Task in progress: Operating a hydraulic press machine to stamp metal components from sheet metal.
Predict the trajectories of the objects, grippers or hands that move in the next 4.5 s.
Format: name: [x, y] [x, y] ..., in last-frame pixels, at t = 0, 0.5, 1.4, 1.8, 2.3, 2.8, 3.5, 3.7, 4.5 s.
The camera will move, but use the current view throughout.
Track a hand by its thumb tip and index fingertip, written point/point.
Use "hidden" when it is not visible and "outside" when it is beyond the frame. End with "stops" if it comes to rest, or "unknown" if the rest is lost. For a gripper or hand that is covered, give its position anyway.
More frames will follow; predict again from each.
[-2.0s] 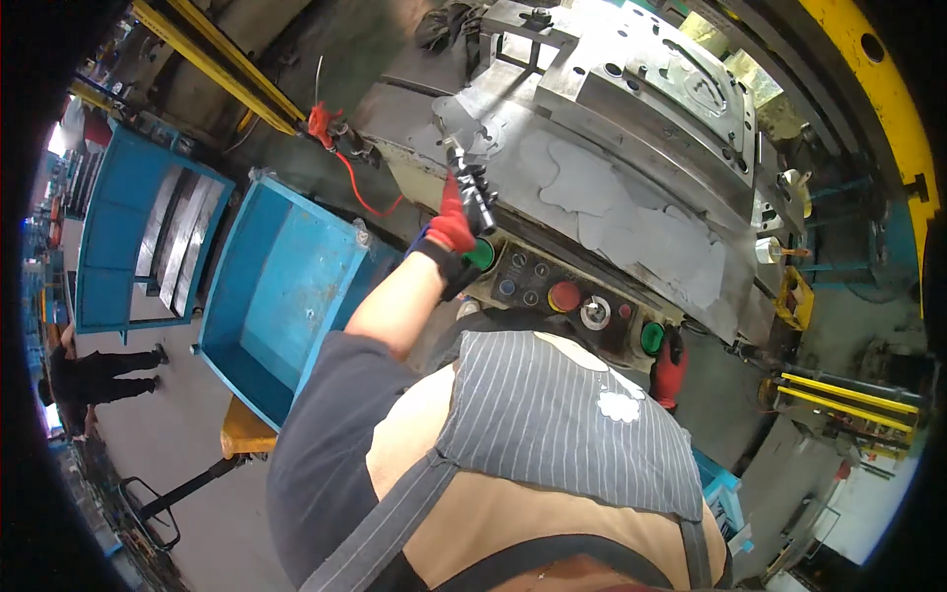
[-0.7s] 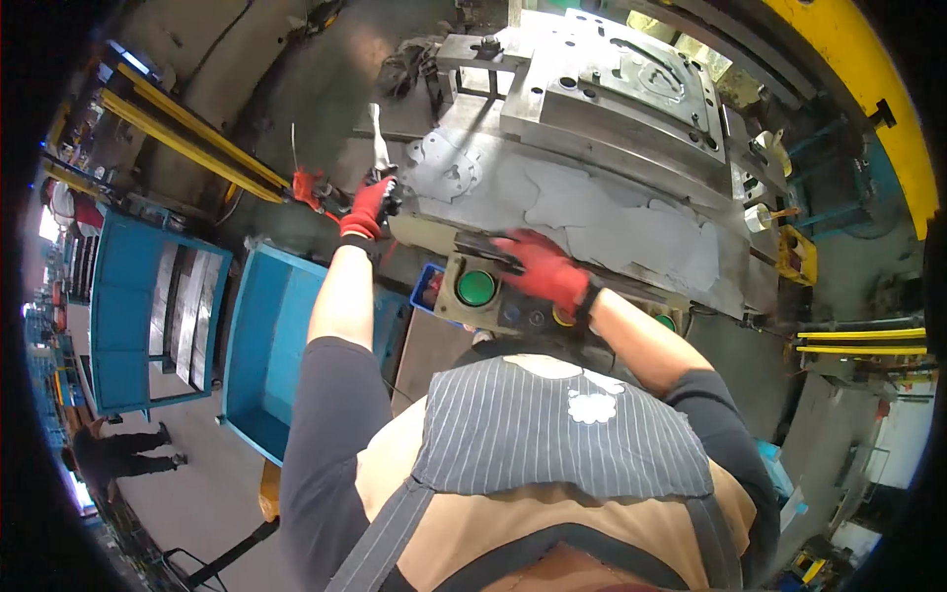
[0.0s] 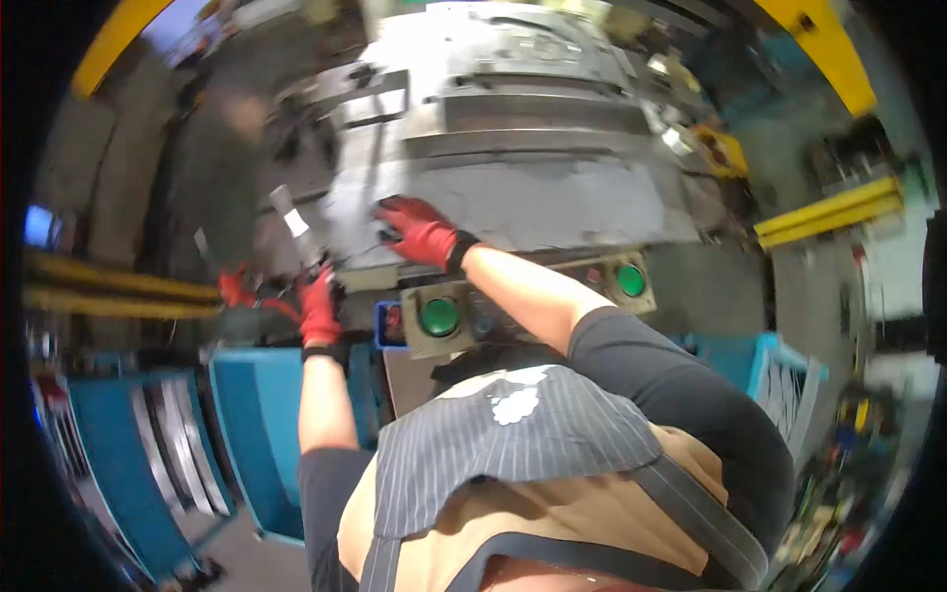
long metal locking pliers: [300, 229] [359, 283] [456, 224] [542, 181] [439, 212] [386, 257] [392, 245] [392, 256] hidden
shaped sheet metal piece: [610, 200] [610, 200] [606, 189] [592, 257] [537, 200] [565, 53] [556, 40] [514, 47] [512, 49]
left hand: [331, 265]/[326, 257] [387, 312]/[363, 300] [477, 271]/[454, 248] [559, 251]/[554, 216] [516, 246]/[521, 228] [443, 280]/[442, 258] [433, 283]/[421, 266] [442, 274]/[432, 256] [386, 336]/[388, 333]
right hand: [396, 240]/[387, 213] [627, 236]/[645, 220] [657, 199]/[656, 195] [663, 215]/[649, 197] [603, 265]/[587, 244] [624, 66]/[622, 82] [557, 41]/[561, 42] [556, 42]/[560, 42] [731, 289]/[735, 287]

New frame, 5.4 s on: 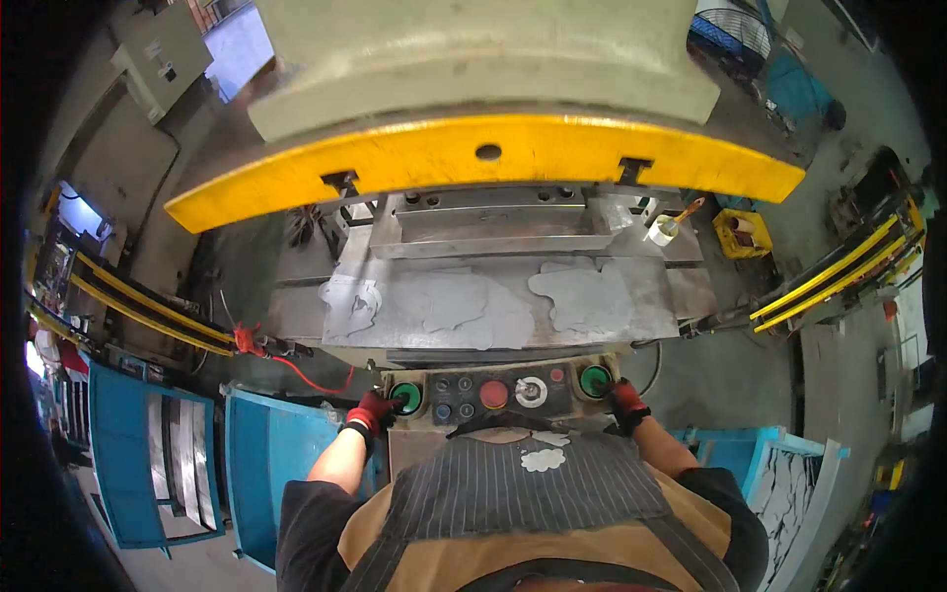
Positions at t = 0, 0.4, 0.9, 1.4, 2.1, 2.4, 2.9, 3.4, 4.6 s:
long metal locking pliers: [377, 379] [376, 379] [337, 391] [449, 181] [439, 193] [328, 325] [344, 345] [368, 320] [348, 337]
shaped sheet metal piece: [490, 151] [490, 151] [490, 151] [490, 151] [477, 145] [351, 278] [348, 288] [359, 288] [352, 298]
left hand: [403, 399]/[396, 398] [402, 397]/[395, 397] [359, 398]/[359, 396] [446, 210]/[446, 206] [435, 226]/[428, 222] [341, 364]/[323, 348] [351, 363]/[355, 359] [371, 334]/[384, 337] [352, 345]/[361, 356]
right hand: [599, 382]/[598, 383] [602, 383]/[600, 380] [625, 390]/[626, 379] [631, 379]/[636, 371] [634, 399]/[634, 393] [645, 402]/[646, 399] [627, 409]/[631, 404] [611, 389]/[614, 382] [603, 386]/[602, 383]

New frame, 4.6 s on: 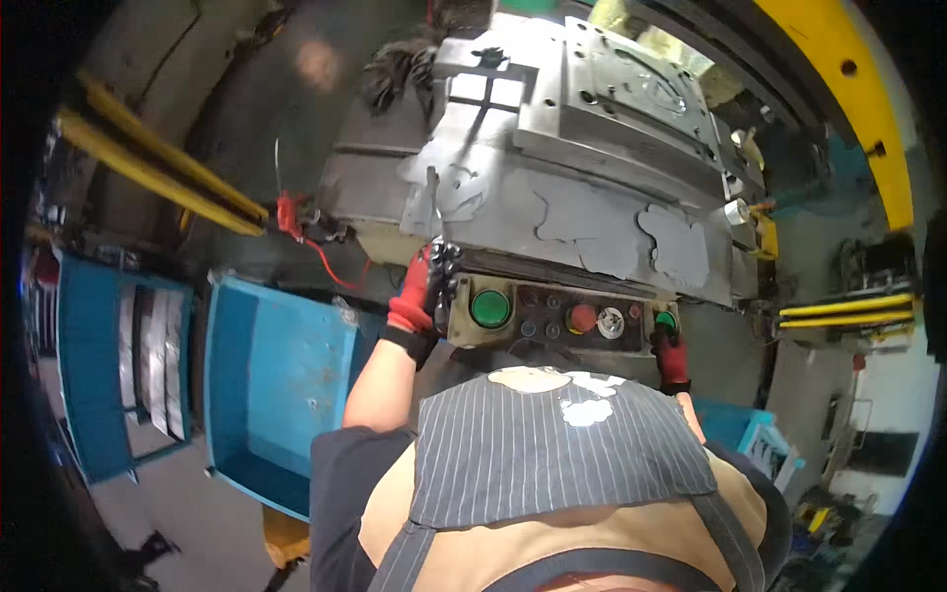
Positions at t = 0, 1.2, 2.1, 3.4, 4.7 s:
long metal locking pliers: [436, 229] [606, 310] [608, 402] [629, 402] [550, 300]
left hand: [439, 240]/[450, 255] [593, 354]/[594, 330] [608, 412]/[607, 399] [616, 431]/[618, 415] [568, 348]/[547, 315]
right hand: [660, 332]/[657, 329] [656, 333]/[674, 313] [671, 336]/[680, 317] [683, 319]/[692, 300] [707, 237]/[701, 225]

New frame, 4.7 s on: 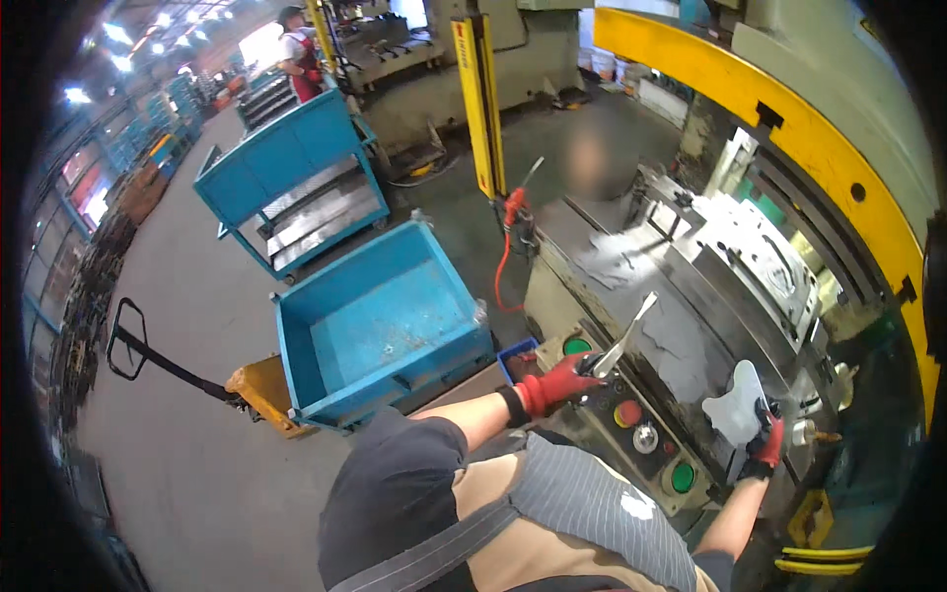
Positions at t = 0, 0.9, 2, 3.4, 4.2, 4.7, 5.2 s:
long metal locking pliers: [618, 345] [577, 279] [575, 309] [590, 319] [541, 315] [582, 308] [571, 303]
shaped sheet metal blank: [735, 404] [613, 347] [751, 345] [764, 337] [780, 265] [767, 267] [731, 349]
left hand: [605, 386]/[609, 359] [587, 331]/[589, 330] [574, 354]/[577, 348] [584, 360]/[577, 328] [543, 348]/[541, 345] [575, 348]/[570, 327] [563, 347]/[562, 324]
right hand: [759, 404]/[760, 394] [641, 391]/[635, 375] [768, 385]/[766, 372] [772, 373]/[777, 358] [804, 285]/[800, 283] [800, 291]/[793, 281] [764, 367]/[769, 355]

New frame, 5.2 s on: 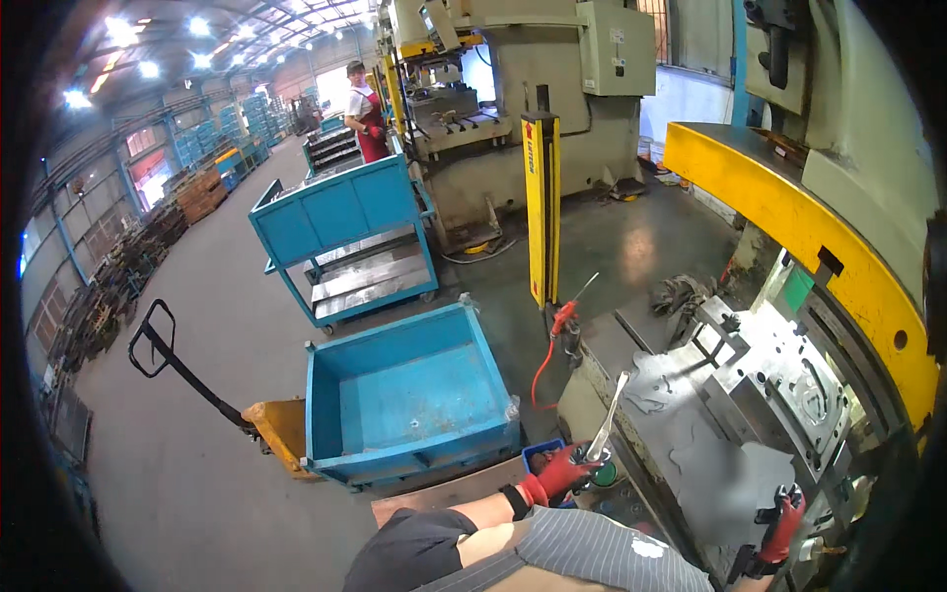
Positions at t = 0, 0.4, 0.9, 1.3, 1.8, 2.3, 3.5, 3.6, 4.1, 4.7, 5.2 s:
long metal locking pliers: [607, 425] [598, 426] [594, 431] [608, 438] [618, 441] [625, 452] [615, 514] [591, 511] [496, 485] [478, 474] [539, 488]
shaped sheet metal blank: [755, 477] [735, 492] [656, 480] [651, 478] [659, 473] [666, 494] [622, 536] [604, 529] [502, 482] [485, 474] [572, 525]
left hand: [591, 466]/[594, 444] [588, 463]/[588, 445] [586, 474]/[586, 448] [589, 484]/[594, 454] [601, 490]/[607, 459] [608, 501]/[621, 468] [581, 548]/[601, 521] [559, 545]/[579, 515] [473, 506]/[485, 492] [456, 497]/[468, 484] [510, 516]/[525, 499]
right hand: [783, 496]/[790, 483] [763, 509]/[771, 498] [694, 505]/[696, 489] [678, 516]/[678, 508] [687, 514]/[683, 505] [679, 535]/[680, 526] [633, 577]/[633, 574] [617, 576]/[620, 571] [522, 512]/[526, 513] [502, 507]/[509, 504] [578, 558]/[581, 553]

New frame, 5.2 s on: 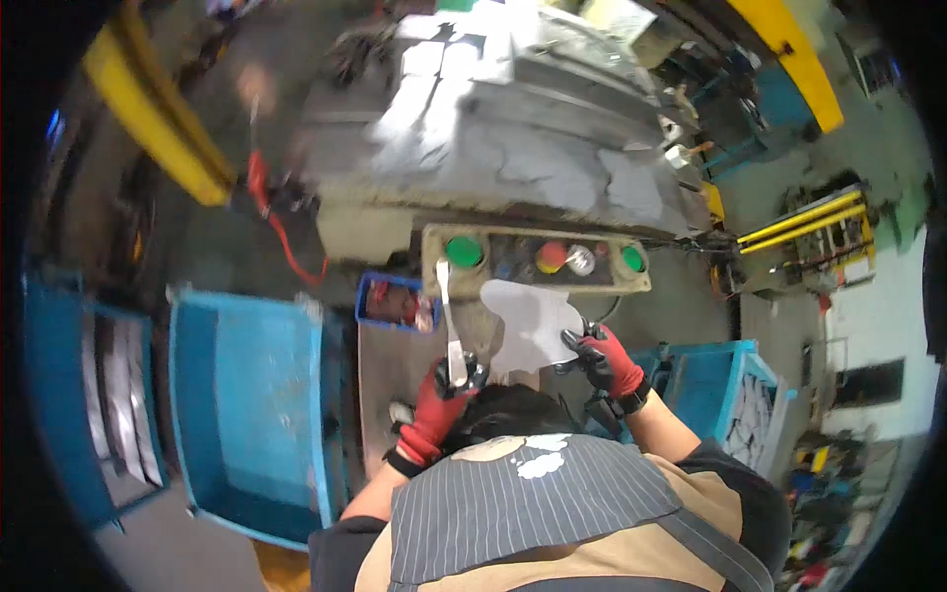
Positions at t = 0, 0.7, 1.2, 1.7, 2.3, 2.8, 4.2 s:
long metal locking pliers: [453, 337] [498, 234] [449, 210] [516, 217] [522, 212] [335, 180] [356, 155]
shaped sheet metal blank: [530, 324] [617, 56] [582, 34] [588, 37] [585, 43] stops
left hand: [476, 385]/[460, 360] [522, 280]/[506, 260] [467, 254]/[449, 236] [524, 258]/[500, 239] [532, 254]/[507, 235] [361, 207]/[351, 205] [378, 183]/[356, 177]
right hand: [572, 335]/[563, 329] [638, 70]/[631, 71] [606, 47]/[607, 51] [612, 45]/[611, 49] [594, 38]/[602, 41] [514, 182]/[496, 139] [429, 175]/[410, 113]

